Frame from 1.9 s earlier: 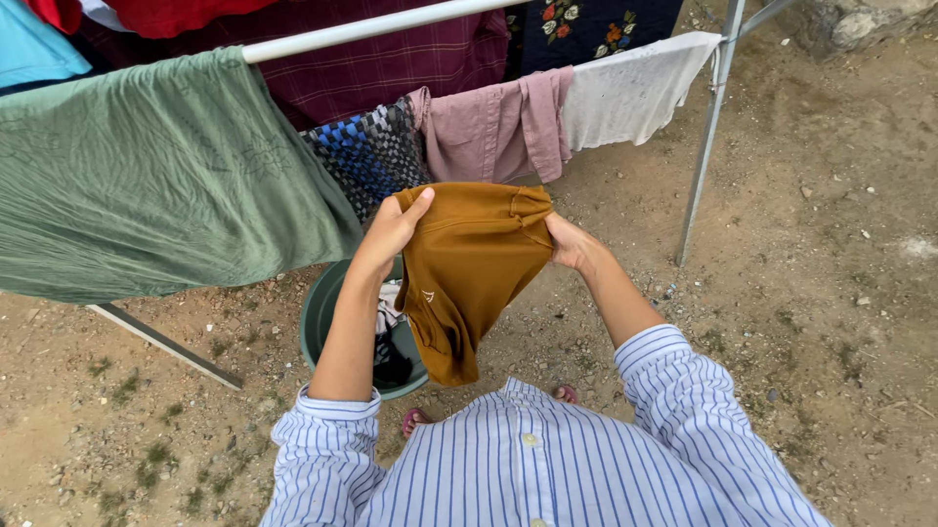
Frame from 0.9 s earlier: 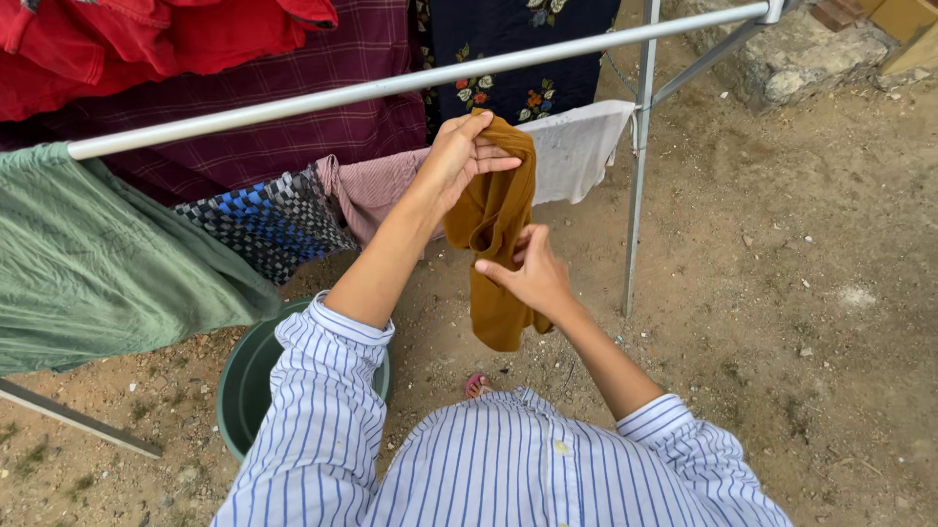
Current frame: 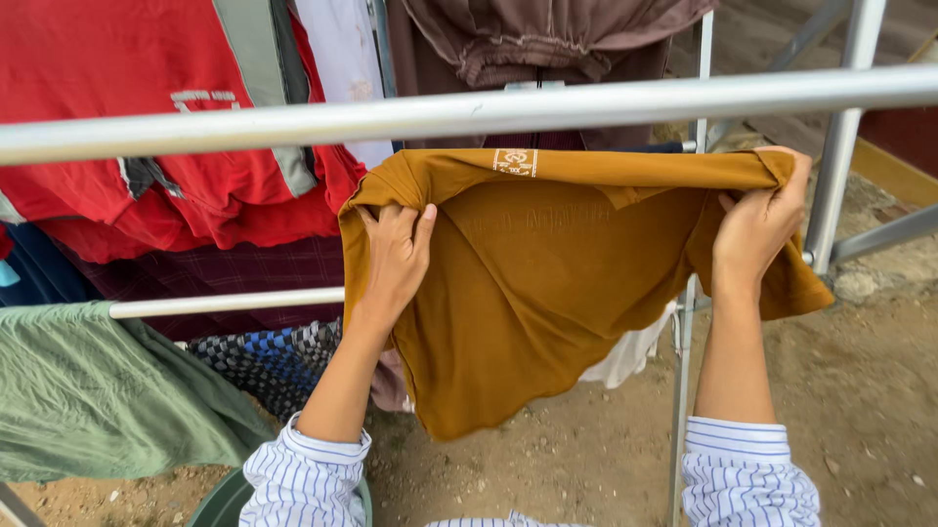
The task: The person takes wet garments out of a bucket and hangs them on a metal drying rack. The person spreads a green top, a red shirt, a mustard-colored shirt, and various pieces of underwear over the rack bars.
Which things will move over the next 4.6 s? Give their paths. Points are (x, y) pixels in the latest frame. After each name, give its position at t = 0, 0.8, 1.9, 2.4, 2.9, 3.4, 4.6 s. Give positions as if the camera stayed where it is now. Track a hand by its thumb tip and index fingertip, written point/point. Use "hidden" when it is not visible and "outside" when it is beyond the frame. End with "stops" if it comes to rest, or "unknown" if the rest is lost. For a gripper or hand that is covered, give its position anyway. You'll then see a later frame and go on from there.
mustard-colored shirt: (535, 271) (604, 102) (603, 89) (407, 269) stops
pale pink bra: (300, 498) (300, 498) (300, 498) (300, 498) (300, 498) (300, 498) (321, 524)
left hand: (430, 207)/(419, 210) (351, 48)/(315, 66) outside (476, 224)/(467, 200) outside outside outside
right hand: (768, 172)/(764, 146) outside outside (577, 199)/(577, 175) (392, 447)/(388, 444) outside outside/(349, 525)

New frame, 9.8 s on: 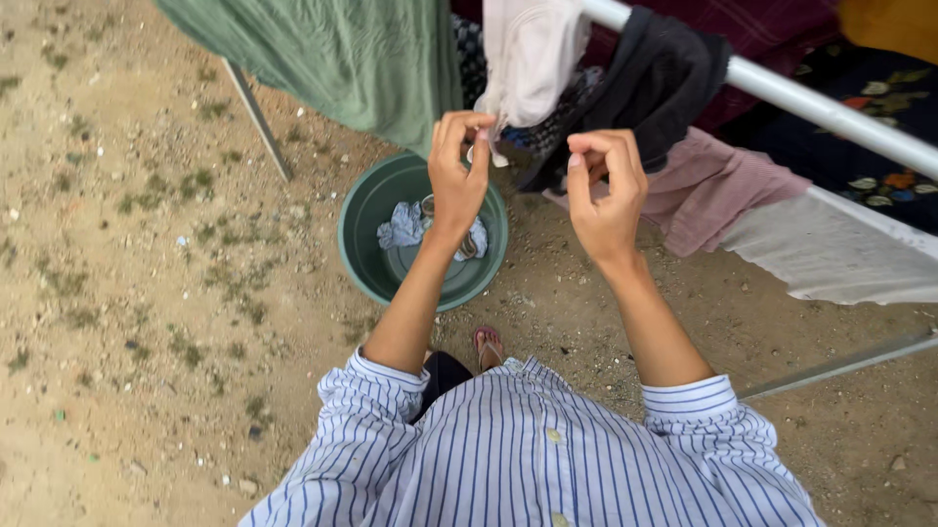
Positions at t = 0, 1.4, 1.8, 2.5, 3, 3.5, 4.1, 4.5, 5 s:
small light blue striped shirt: (402, 227) (394, 235) (381, 246) (288, 232) (349, 234) (342, 248) (350, 274) (399, 262) (390, 244)
left hand: (479, 137)/(485, 128) (392, 269)/(390, 265) (372, 252)/(383, 251) (322, 264)/(307, 237) (249, 243)/(285, 228) (285, 216)/(320, 206) (320, 234)/(339, 220) (344, 252)/(321, 220) (368, 229)/(389, 235)
right hand: (576, 155)/(575, 145) (414, 239)/(409, 234) (385, 222)/(380, 219) (332, 205)/(326, 198) (389, 177)/(392, 163) (345, 238)/(350, 238) (376, 254)/(372, 235) (415, 204)/(399, 196) (395, 232)/(393, 215)

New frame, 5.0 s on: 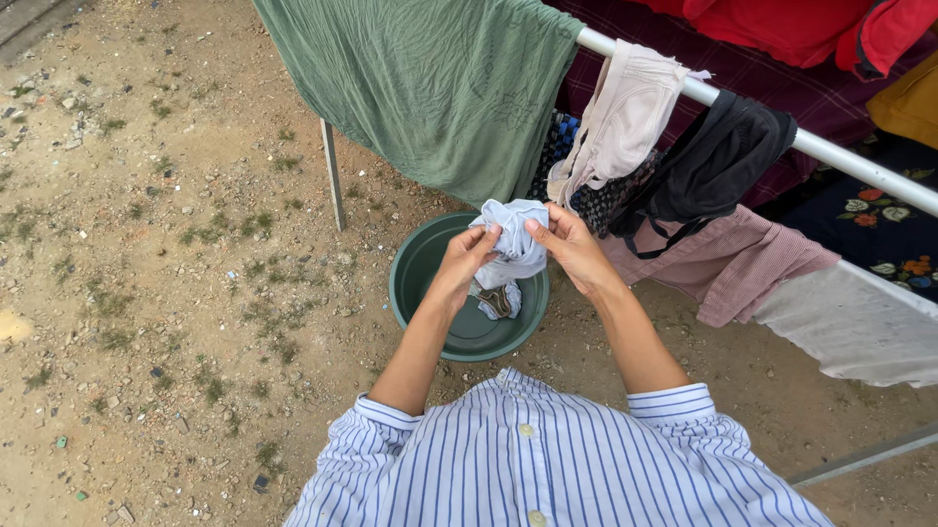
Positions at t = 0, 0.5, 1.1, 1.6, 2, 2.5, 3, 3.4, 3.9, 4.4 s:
small light blue striped shirt: (511, 242) (505, 248) (522, 262) (514, 250) (442, 264) (487, 223) (343, 205) (291, 101) outside outside
left hand: (495, 228)/(503, 239) (455, 198)/(467, 203) (501, 273)/(480, 224) (491, 214)/(496, 226) (507, 223)/(513, 233) (445, 269)/(430, 215) (225, 202)/(219, 201) (141, 102)/(129, 87) outside outside
right hand: (531, 222)/(526, 213) (543, 213)/(553, 203) (536, 219)/(515, 207) (602, 183)/(603, 170) (491, 243)/(483, 237) (513, 162)/(507, 168) (422, 94)/(426, 107) outside outside outside

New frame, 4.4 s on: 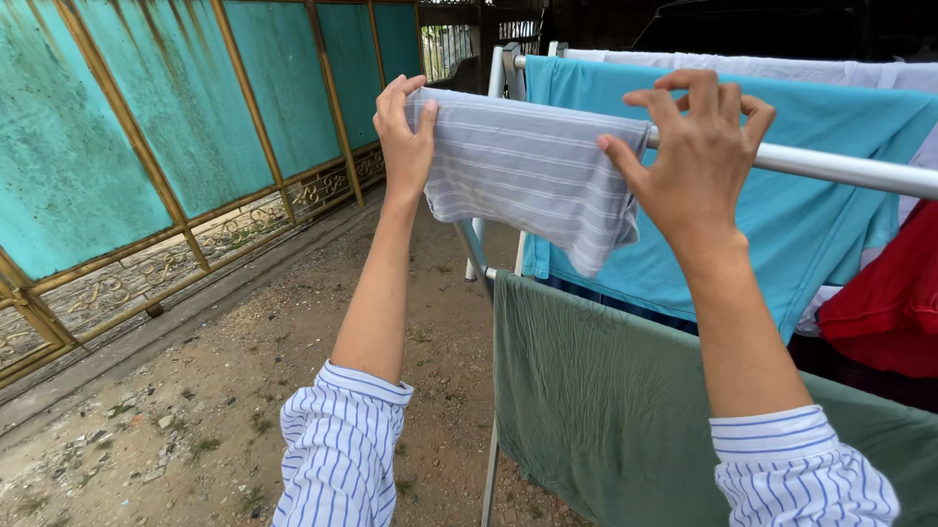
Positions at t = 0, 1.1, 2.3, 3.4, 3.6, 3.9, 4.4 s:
left hand: (433, 104)/(420, 79) outside outside outside outside outside outside
right hand: (624, 141)/(651, 111) outside outside outside outside outside outside

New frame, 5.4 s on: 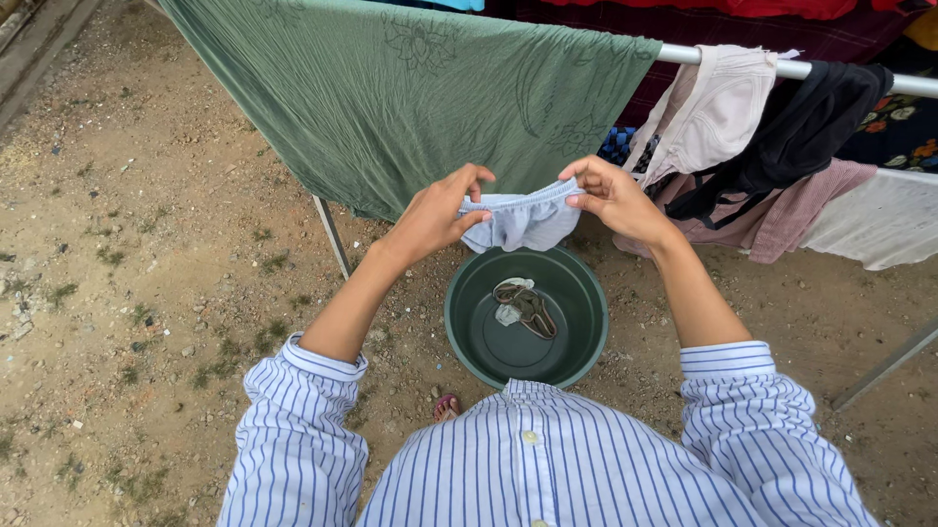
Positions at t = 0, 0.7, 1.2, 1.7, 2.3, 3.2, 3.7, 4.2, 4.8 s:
light blue striped shorts: (522, 218) (444, 188) (461, 205) (495, 214) (456, 226) outside outside hidden hidden
left hand: (492, 226)/(488, 179) (438, 149)/(456, 154) (441, 178)/(460, 182) (456, 193)/(471, 193) (480, 202)/(483, 195) outside outside (463, 160)/(465, 143) (520, 339)/(517, 331)
right hand: (565, 201)/(560, 185) (489, 237)/(473, 240) (482, 226)/(481, 217) (525, 203)/(514, 196) (524, 235)/(540, 189) outside outside (557, 127)/(552, 113) (562, 333)/(559, 329)

